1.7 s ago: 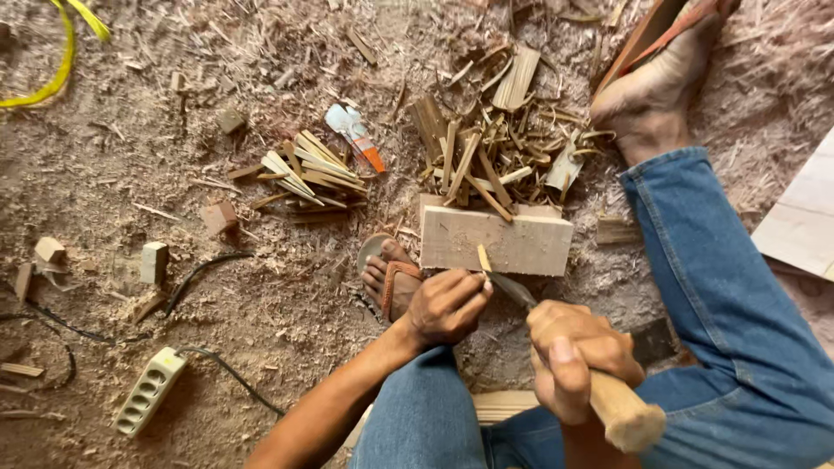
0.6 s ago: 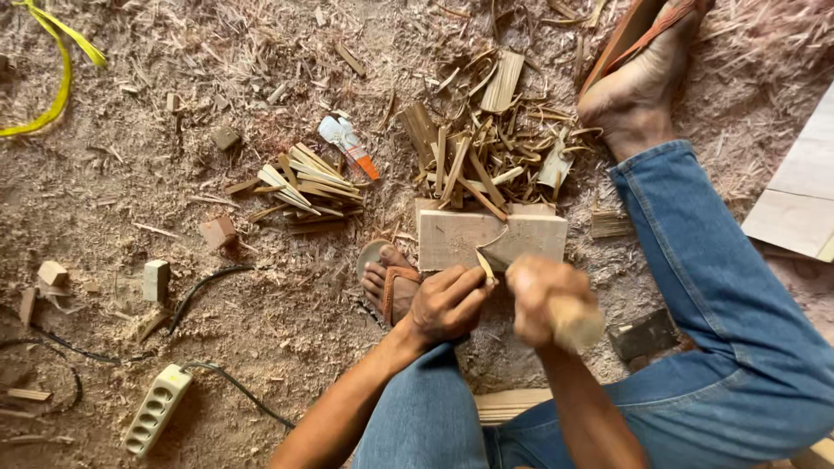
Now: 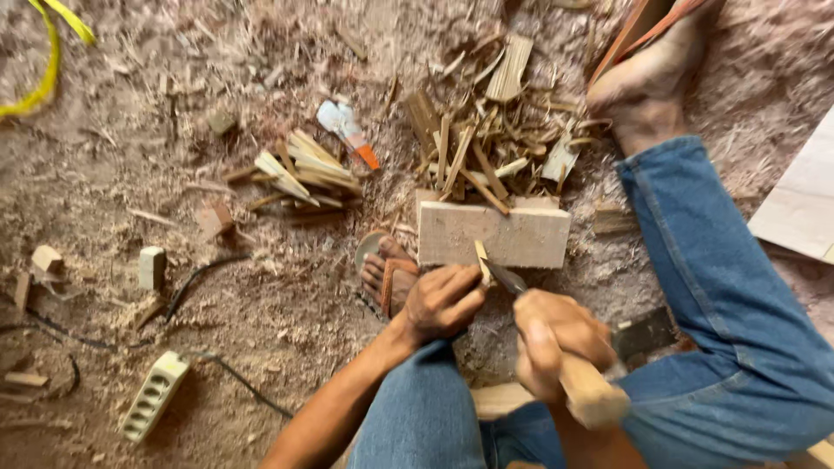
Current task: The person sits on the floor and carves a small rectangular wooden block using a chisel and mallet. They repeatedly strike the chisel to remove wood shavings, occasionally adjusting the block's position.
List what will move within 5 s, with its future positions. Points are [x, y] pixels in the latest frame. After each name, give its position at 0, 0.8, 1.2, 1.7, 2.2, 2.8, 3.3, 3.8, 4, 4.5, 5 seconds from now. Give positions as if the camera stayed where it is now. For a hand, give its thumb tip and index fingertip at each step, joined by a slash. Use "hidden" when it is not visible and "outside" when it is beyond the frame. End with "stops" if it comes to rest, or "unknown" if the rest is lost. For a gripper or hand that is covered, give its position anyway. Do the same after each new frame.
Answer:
wooden-handled carving knife: [554, 341] [524, 300] [534, 284] [537, 341] [518, 280] [542, 379] [536, 345] [516, 301] [545, 296] [515, 311] [532, 322]
small pale bamboo peg: [483, 263] [476, 261] [481, 280] [477, 267] [476, 251] [472, 278] [470, 274] [470, 264] [472, 261] [474, 266] [473, 271]
left hand: [480, 295]/[479, 288] [477, 291]/[476, 283] [476, 287]/[481, 281] [473, 288]/[477, 279] [476, 291]/[480, 280] [480, 288]/[468, 295] [476, 286]/[474, 282] [475, 284]/[479, 273] [466, 284]/[476, 271] [473, 291]/[476, 282] [471, 290]/[476, 281]
right hand: [537, 325]/[536, 335] [512, 315]/[514, 323] [518, 265]/[522, 270] [515, 312]/[520, 325] [524, 282]/[523, 293] [500, 291]/[502, 304] [516, 318]/[522, 332] [500, 281]/[498, 289] [507, 305]/[511, 315] [497, 289]/[508, 294] [504, 308]/[514, 316]

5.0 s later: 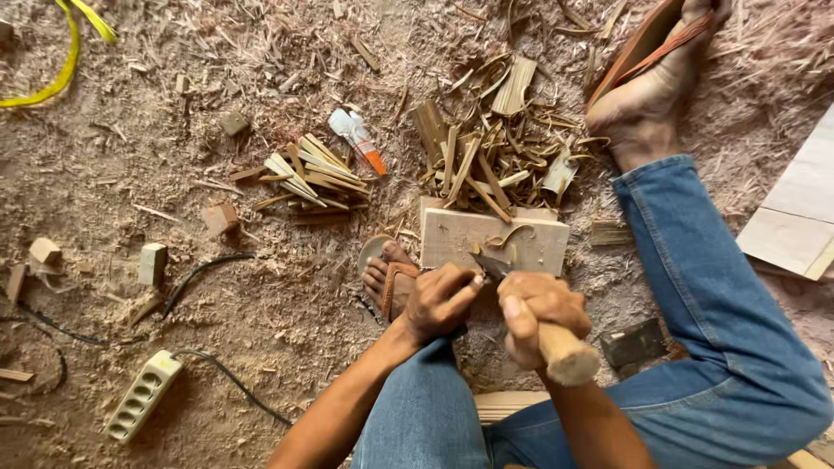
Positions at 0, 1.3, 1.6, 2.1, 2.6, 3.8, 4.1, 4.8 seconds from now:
wooden-handled carving knife: [537, 319] [525, 333] [512, 302] [512, 306] [515, 310] [603, 284] [606, 290] [584, 279]
small pale bamboo peg: [477, 270] [471, 271] [474, 263] [336, 191] [336, 191] hidden hidden hidden
thin brown bamboo stick: [463, 171] [463, 171] [463, 171] [463, 171] [465, 160] [449, 256] [448, 255] [472, 248]
left hand: [472, 290]/[477, 281] [473, 283]/[471, 279] [470, 276]/[469, 271] [368, 219]/[378, 206] [474, 159]/[452, 159] [444, 257]/[436, 241] [448, 256]/[436, 234] [449, 263]/[451, 239]
right hand: [509, 305]/[520, 312] [502, 311]/[507, 325] [490, 281]/[497, 297] [490, 285]/[499, 303] [490, 284]/[498, 302] [607, 254]/[608, 272] [608, 262]/[611, 280] [573, 253]/[580, 267]

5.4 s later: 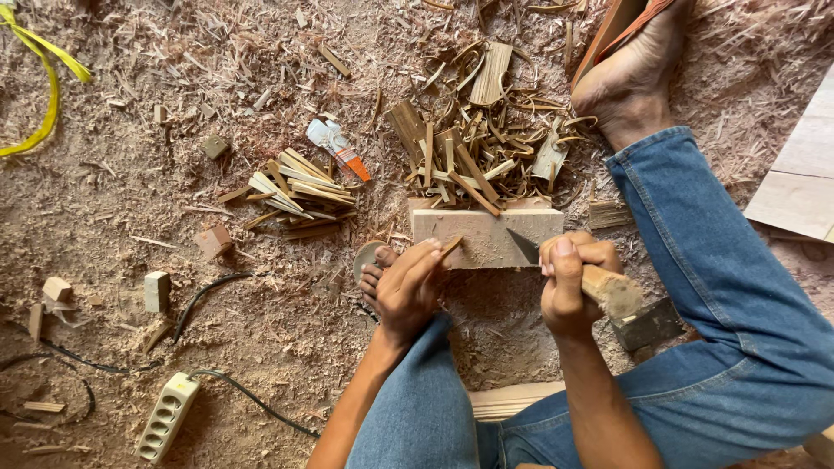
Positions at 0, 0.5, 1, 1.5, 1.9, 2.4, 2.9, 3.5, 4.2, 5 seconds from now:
wooden-handled carving knife: [580, 271] [516, 362] [511, 358] [528, 311] [525, 246] [523, 358] [508, 269] [510, 359] [499, 299] [495, 320]
thin brown bamboo stick: [447, 250] [456, 259] [455, 259] [445, 262] [441, 262] [436, 269] [443, 273] [439, 267] [439, 265] [448, 272]
left hand: [444, 263]/[439, 252] [453, 280]/[449, 276] [459, 289]/[461, 286] [459, 280]/[461, 276] [454, 285]/[458, 277] [454, 279]/[454, 273] [459, 282]/[450, 276] [453, 272]/[443, 282] [449, 282]/[448, 274] [452, 285]/[450, 277]
right hand: [562, 249]/[572, 263] [492, 345]/[503, 356] [484, 338]/[495, 355] [491, 281]/[500, 290] [510, 221]/[516, 235] [474, 277]/[480, 291] [491, 240]/[499, 247] [481, 298]/[492, 315] [479, 325]/[494, 343] [477, 282]/[481, 286]

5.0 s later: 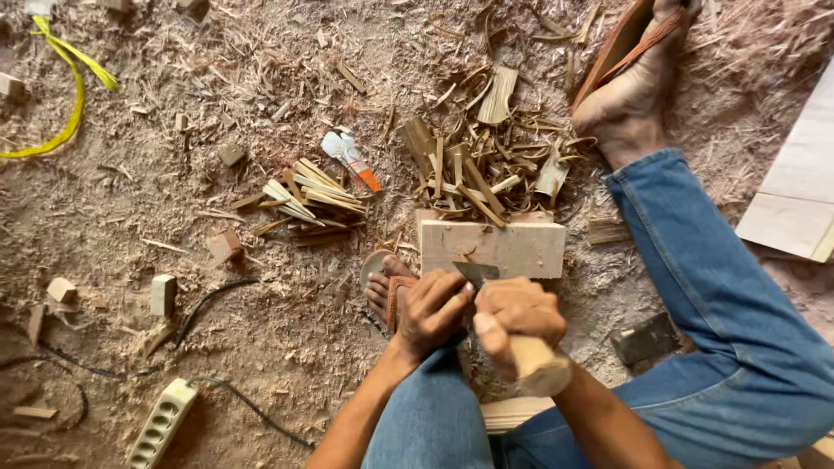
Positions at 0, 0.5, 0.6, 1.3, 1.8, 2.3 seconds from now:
wooden-handled carving knife: [511, 328] [499, 326] [504, 344] [502, 334] [500, 353] [491, 332]
right hand: [494, 292]/[498, 296] [472, 329]/[482, 342] [473, 326]/[486, 341] [469, 314]/[487, 331] [466, 332]/[487, 352] [463, 323]/[483, 344]

